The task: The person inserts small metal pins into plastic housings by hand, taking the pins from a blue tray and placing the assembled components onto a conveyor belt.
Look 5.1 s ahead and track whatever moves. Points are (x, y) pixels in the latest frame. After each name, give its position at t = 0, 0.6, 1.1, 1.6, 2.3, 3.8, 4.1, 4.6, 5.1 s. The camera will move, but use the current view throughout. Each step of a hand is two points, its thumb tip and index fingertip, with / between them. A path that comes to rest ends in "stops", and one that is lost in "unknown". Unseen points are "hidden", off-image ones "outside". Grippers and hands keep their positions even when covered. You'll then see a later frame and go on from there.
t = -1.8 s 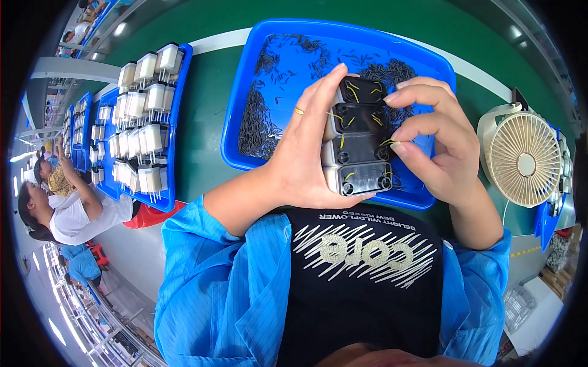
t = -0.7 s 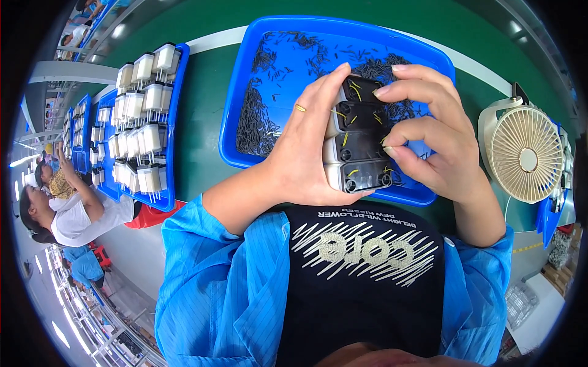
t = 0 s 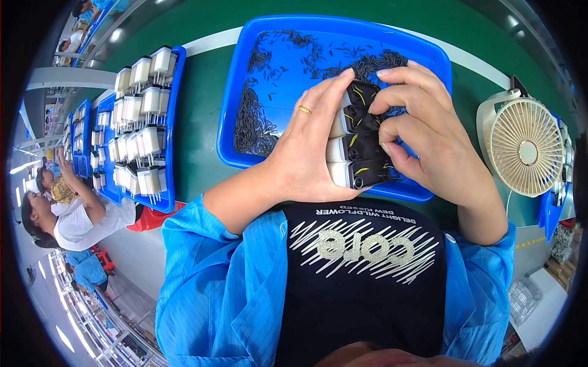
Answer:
stack of four black-and-white plug housings with yellow wires: (359, 134) (354, 134) (362, 126) (351, 127) (351, 135) (350, 132) (354, 126) (363, 107) (354, 101)
left hand: (362, 180)/(348, 71) (359, 190)/(337, 69) (367, 185)/(342, 66) (358, 189)/(326, 65) (360, 191)/(331, 69) (358, 189)/(324, 67) (361, 182)/(328, 64) (372, 161)/(331, 50) (372, 154)/(317, 45)
right hand: (393, 142)/(395, 139) (401, 134)/(406, 122) (407, 142)/(395, 136) (387, 142)/(392, 122) (381, 143)/(390, 134) (403, 133)/(406, 127) (397, 151)/(389, 145) (417, 129)/(412, 120) (372, 156)/(367, 140)

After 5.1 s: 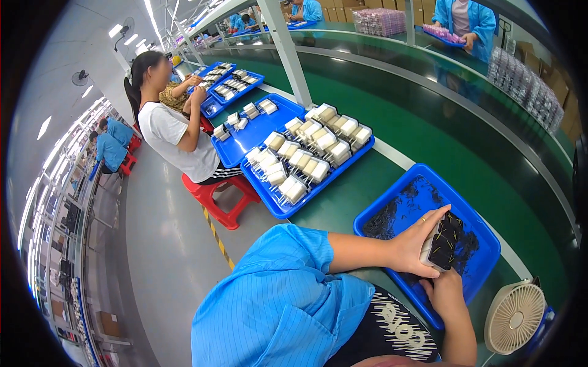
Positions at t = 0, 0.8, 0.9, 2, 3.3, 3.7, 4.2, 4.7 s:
stack of four black-and-white plug housings with yellow wires: (443, 241) (437, 259) (437, 260) (440, 264) hidden (439, 265) (439, 262) (436, 259)
left hand: (431, 275)/(447, 203) (421, 286)/(452, 218) (421, 287)/(453, 220) (421, 284)/(457, 231) unknown
right hand: (422, 283)/(427, 272) (450, 269)/(455, 263) (450, 268)/(455, 262) (445, 267)/(450, 262) (447, 268)/(451, 263) (446, 268)/(450, 263) (443, 268)/(449, 263) (438, 270)/(444, 264)

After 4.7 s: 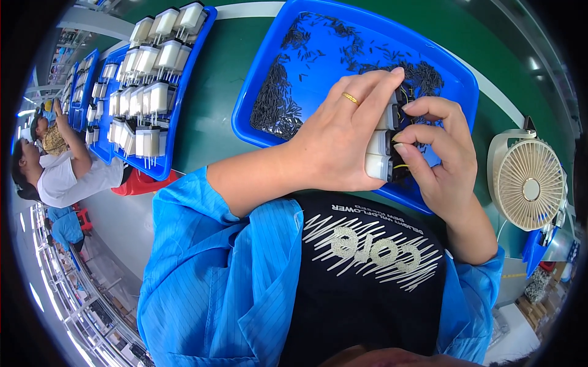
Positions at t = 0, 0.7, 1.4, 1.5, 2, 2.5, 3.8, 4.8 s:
stack of four black-and-white plug housings with yellow wires: (387, 132) (388, 138) (383, 123) (382, 123) (371, 102) (371, 101) (383, 105) (383, 107)
left hand: (379, 162)/(400, 72) (379, 166)/(402, 79) (381, 163)/(382, 56) (382, 164)/(383, 56) (377, 157)/(340, 35) (376, 156)/(341, 34) (384, 157)/(361, 32) (383, 159)/(362, 36)
right hand: (398, 148)/(405, 138) (403, 148)/(410, 140) (409, 160)/(396, 127) (408, 162)/(399, 131) (416, 125)/(418, 104) (397, 130)/(401, 127) (431, 138)/(431, 130) (424, 137)/(428, 128)

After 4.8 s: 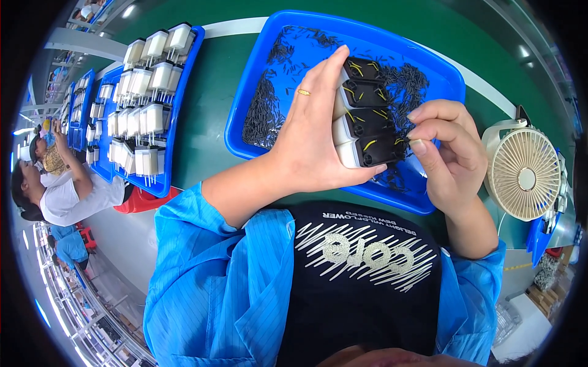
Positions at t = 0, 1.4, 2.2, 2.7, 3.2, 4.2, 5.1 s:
stack of four black-and-white plug housings with yellow wires: (367, 113) (364, 116) (357, 110) (352, 104) (355, 105) (364, 120) (365, 119)
small thin black pin: (408, 139) (395, 138) hidden hidden hidden hidden hidden
left hand: (372, 163)/(340, 47) (369, 157)/(341, 50) (366, 158)/(328, 39) (363, 156)/(313, 44) (363, 153)/(325, 42) (370, 150)/(348, 52) (368, 150)/(352, 54)
right hand: (408, 139)/(411, 130) (399, 142)/(405, 132) (414, 151)/(417, 123) (388, 125)/(387, 110) (392, 143)/(394, 137) (393, 154)/(402, 146) (397, 160)/(403, 145)

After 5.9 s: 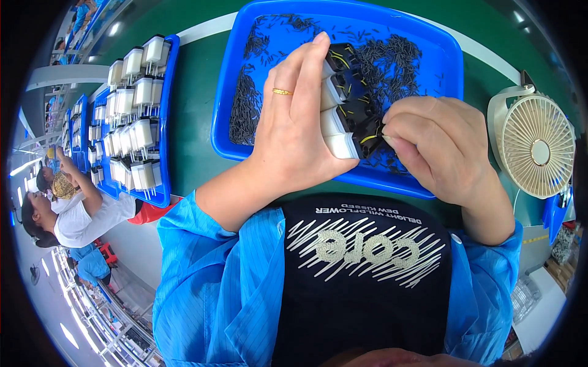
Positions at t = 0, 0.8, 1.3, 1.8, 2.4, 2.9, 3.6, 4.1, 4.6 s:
stack of four black-and-white plug housings with yellow wires: (350, 103) (346, 102) (345, 105) (346, 104) (328, 97) (335, 101) (349, 97) (352, 97) (354, 101)
small thin black pin: hidden hidden hidden hidden hidden hidden (429, 83) (404, 120) (391, 124)
left hand: (358, 134)/(319, 34) (346, 126)/(326, 34) (322, 115)/(335, 48) (330, 125)/(338, 47) (322, 129)/(314, 39) (334, 133)/(321, 44) (357, 144)/(314, 37) (366, 139)/(315, 31) (366, 140)/(321, 33)
right hand: (393, 144)/(395, 124) (391, 142)/(393, 130) (394, 150)/(389, 127) (392, 142)/(388, 121) (458, 120)/(462, 121) (454, 92)/(458, 84) (435, 84)/(439, 78) (405, 129)/(405, 110) (389, 127)/(388, 115)

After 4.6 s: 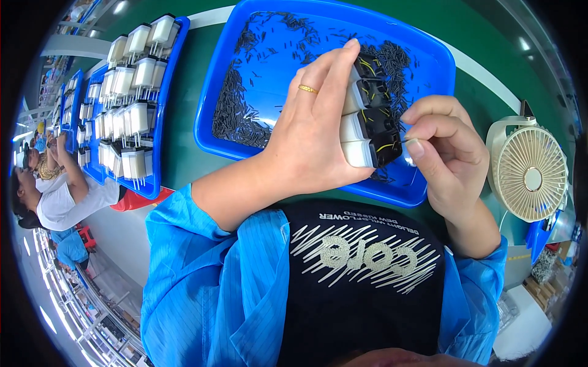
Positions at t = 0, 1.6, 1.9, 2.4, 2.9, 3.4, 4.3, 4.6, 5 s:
stack of four black-and-white plug housings with yellow wires: (370, 112) (368, 115) (368, 118) (368, 121) (363, 107) (363, 98) (199, 145) (121, 135) (118, 114)
left hand: (373, 151)/(351, 40) (369, 150)/(358, 43) (369, 152)/(360, 47) (370, 155)/(361, 49) (369, 154)/(335, 35) (377, 168)/(329, 35) (161, 160)/(211, 124) (92, 153)/(122, 113) (103, 118)/(114, 104)
right hand: (404, 143)/(405, 132) (383, 148)/(391, 140) (386, 148)/(395, 143) (382, 154)/(389, 147) (392, 180)/(377, 141) (376, 144)/(405, 72) (251, 159)/(207, 93) (156, 140)/(127, 96) (140, 128)/(118, 99)

